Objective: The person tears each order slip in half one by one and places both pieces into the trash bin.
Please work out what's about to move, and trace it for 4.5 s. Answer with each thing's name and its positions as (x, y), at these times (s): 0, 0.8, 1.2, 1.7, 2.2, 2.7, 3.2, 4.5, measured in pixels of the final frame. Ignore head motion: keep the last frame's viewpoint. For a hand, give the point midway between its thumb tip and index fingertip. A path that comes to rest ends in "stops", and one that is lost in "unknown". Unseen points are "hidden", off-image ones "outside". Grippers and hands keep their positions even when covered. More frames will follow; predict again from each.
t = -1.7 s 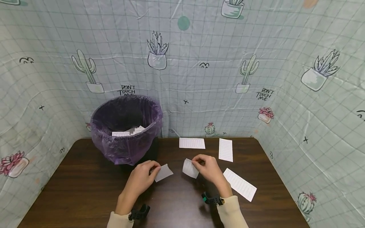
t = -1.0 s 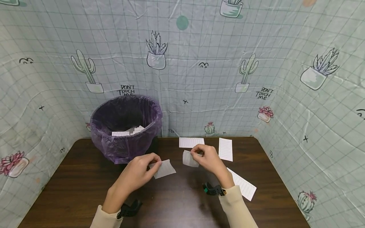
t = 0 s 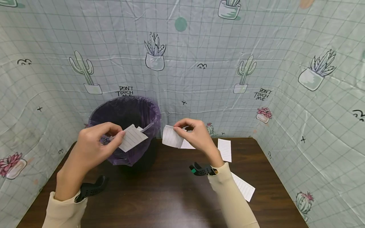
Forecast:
torn half of white order slip: (132, 137) (114, 120) (115, 121) hidden hidden hidden hidden hidden
torn half of white order slip: (173, 137) (156, 124) (149, 119) (144, 115) (142, 113) (139, 111) (138, 112) hidden
left hand: (126, 134) (109, 117) (111, 117) (114, 119) (112, 120) (110, 120) (107, 120) (134, 135)
right hand: (176, 128) (159, 115) (152, 111) (147, 107) (144, 106) (142, 105) (141, 105) (175, 131)

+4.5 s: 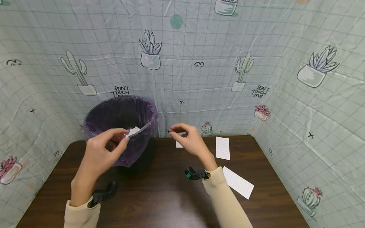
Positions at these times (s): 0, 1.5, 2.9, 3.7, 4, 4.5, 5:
white lined order slip: (238, 182) (234, 182) (222, 175) (191, 178) (187, 179) (185, 183) (183, 181)
left hand: (131, 137) (182, 168) (191, 174) (188, 170) (185, 168) (183, 170) (181, 174)
right hand: (173, 131) (241, 174) (230, 172) (197, 170) (189, 170) (187, 173) (184, 173)

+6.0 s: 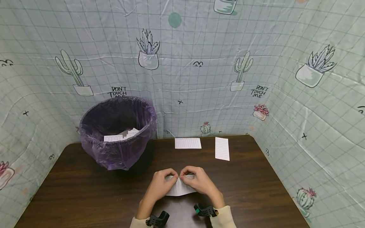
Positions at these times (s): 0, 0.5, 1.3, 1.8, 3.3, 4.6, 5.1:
white lined order slip: (180, 186) (179, 182) (179, 178) (188, 177) (193, 174) (188, 169) (184, 162)
torn half of white order slip: hidden hidden hidden (169, 175) (168, 177) (164, 171) (160, 165)
left hand: (179, 176) (176, 173) (170, 172) (168, 171) (165, 170) (162, 165) (158, 158)
right hand: (182, 175) (185, 171) (189, 170) (192, 169) (198, 167) (191, 161) (187, 155)

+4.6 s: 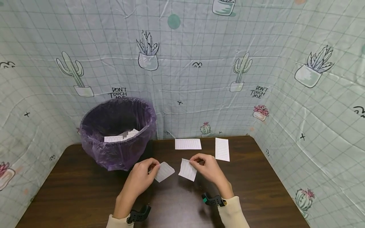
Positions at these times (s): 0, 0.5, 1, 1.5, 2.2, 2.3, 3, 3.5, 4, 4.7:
white lined order slip: (188, 170) (184, 163) (175, 155) (164, 147) (154, 138) (153, 137) (137, 127) (135, 119) (136, 115) (134, 113)
torn half of white order slip: (164, 172) (160, 165) (151, 157) (133, 140) (115, 124) (114, 124) (109, 124) (106, 127) hidden hidden
left hand: (162, 165) (158, 158) (148, 150) (129, 135) (111, 119) (110, 118) (107, 117) (104, 119) (104, 118) (111, 126)
right hand: (191, 161) (187, 155) (177, 147) (166, 138) (156, 130) (155, 130) (140, 118) (139, 111) (138, 107) (138, 107)

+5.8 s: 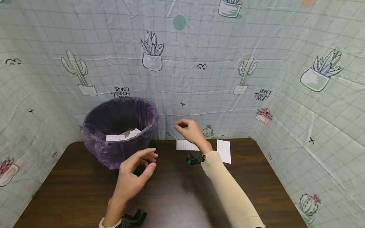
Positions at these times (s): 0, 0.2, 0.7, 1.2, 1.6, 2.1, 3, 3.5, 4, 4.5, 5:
white lined order slip: (187, 145) (187, 145) (186, 145) (189, 150) (187, 154) (189, 154) (185, 171) (182, 180) (181, 186) (179, 187) (178, 186)
left hand: (157, 156) (162, 158) (172, 163) (174, 166) (175, 167) (173, 167) (175, 170) (176, 171) (176, 174) (177, 176) (177, 178)
right hand: (177, 126) (183, 136) (191, 146) (190, 157) (195, 150) (195, 149) (190, 163) (187, 170) (182, 175) (181, 176) (178, 178)

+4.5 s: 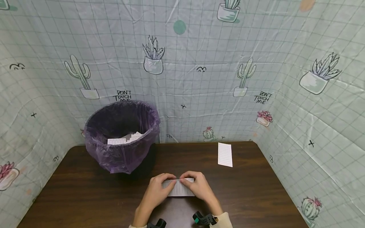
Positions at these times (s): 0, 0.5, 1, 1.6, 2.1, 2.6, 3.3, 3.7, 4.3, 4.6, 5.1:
white lined order slip: (180, 188) (179, 190) (179, 191) (177, 190) (176, 188) (176, 186) (178, 185) (178, 183) (184, 180) (186, 180) (191, 180)
left hand: (178, 178) (178, 180) (179, 181) (176, 179) (172, 177) (173, 176) (170, 178) (168, 177) (166, 175) (164, 175) (162, 174)
right hand: (181, 178) (179, 180) (179, 180) (180, 178) (184, 177) (186, 176) (189, 176) (191, 175) (192, 174) (193, 174) (197, 172)

